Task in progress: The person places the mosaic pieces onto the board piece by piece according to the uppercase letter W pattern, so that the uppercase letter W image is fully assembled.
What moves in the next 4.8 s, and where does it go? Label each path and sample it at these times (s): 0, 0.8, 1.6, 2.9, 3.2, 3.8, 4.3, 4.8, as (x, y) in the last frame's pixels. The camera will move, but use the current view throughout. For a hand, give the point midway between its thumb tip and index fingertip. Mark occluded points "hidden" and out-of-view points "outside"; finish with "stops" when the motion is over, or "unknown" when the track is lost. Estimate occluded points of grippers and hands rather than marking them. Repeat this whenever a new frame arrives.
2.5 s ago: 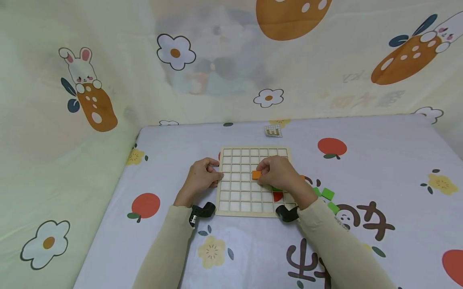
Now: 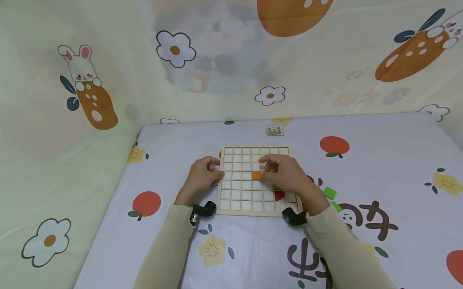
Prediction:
green square tile: (330, 193) hidden (327, 189) (313, 184) (310, 186) (304, 188) (300, 188) (288, 185)
right hand: (267, 169) (322, 186) (332, 188) (317, 178) (314, 183) (308, 185) (306, 188) (294, 185)

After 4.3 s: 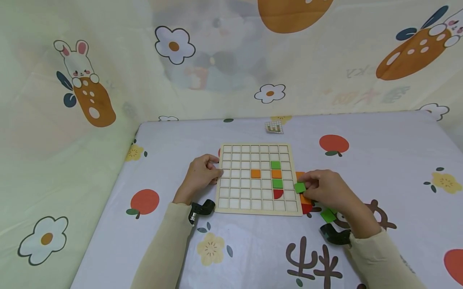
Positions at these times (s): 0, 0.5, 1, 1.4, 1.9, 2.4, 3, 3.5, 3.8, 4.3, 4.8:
green square tile: (300, 187) (287, 183) (270, 181) (260, 181) (258, 182) stops
right hand: (305, 187) (293, 183) (278, 182) (269, 182) (265, 183) (265, 184) (265, 184) (266, 183) (265, 183) (264, 183) (271, 177)

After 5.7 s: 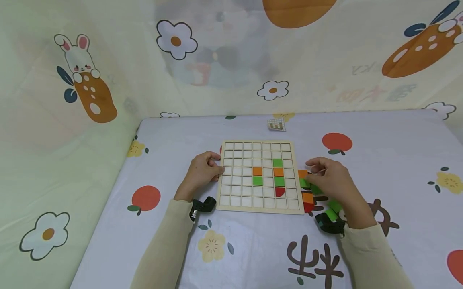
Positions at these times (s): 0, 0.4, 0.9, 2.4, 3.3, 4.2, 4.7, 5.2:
orange square tile: (302, 173) (302, 173) (303, 173) (305, 175) (285, 179) (263, 186) (259, 189) (259, 190)
right hand: (309, 170) (310, 169) (311, 168) (310, 176) (292, 180) (271, 188) (269, 190) (268, 191)

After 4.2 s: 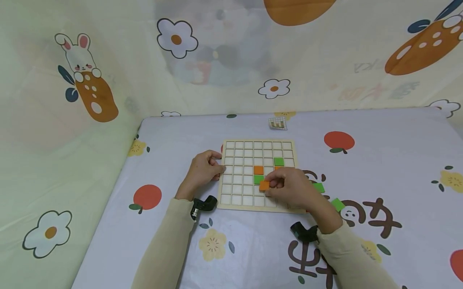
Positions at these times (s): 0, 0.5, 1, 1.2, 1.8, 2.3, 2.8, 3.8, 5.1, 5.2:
right hand: (273, 187) (270, 189) (269, 189) (269, 190) (269, 190) (268, 189) (292, 177) (322, 190) (326, 186) (326, 187)

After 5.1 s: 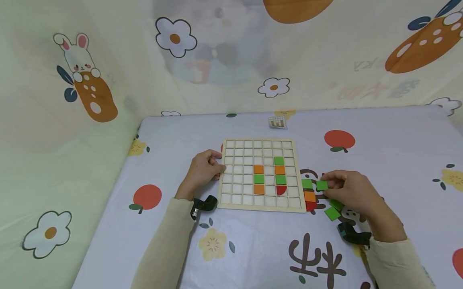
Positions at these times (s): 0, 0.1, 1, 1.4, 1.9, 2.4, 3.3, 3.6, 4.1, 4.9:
green square tile: (322, 185) (322, 185) (321, 185) (321, 185) (308, 184) (287, 184) (274, 189) stops
right hand: (326, 186) (326, 186) (325, 186) (324, 186) (312, 185) (292, 186) (280, 191) stops

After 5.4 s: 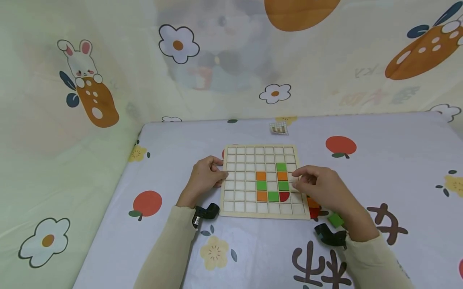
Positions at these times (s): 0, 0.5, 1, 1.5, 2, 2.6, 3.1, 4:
green square tile: (309, 190) (309, 190) (310, 190) (310, 190) (309, 183) (310, 183) (298, 183) (264, 189)
right hand: (298, 180) (315, 187) (314, 190) (313, 188) (310, 182) (313, 183) (302, 184) (270, 192)

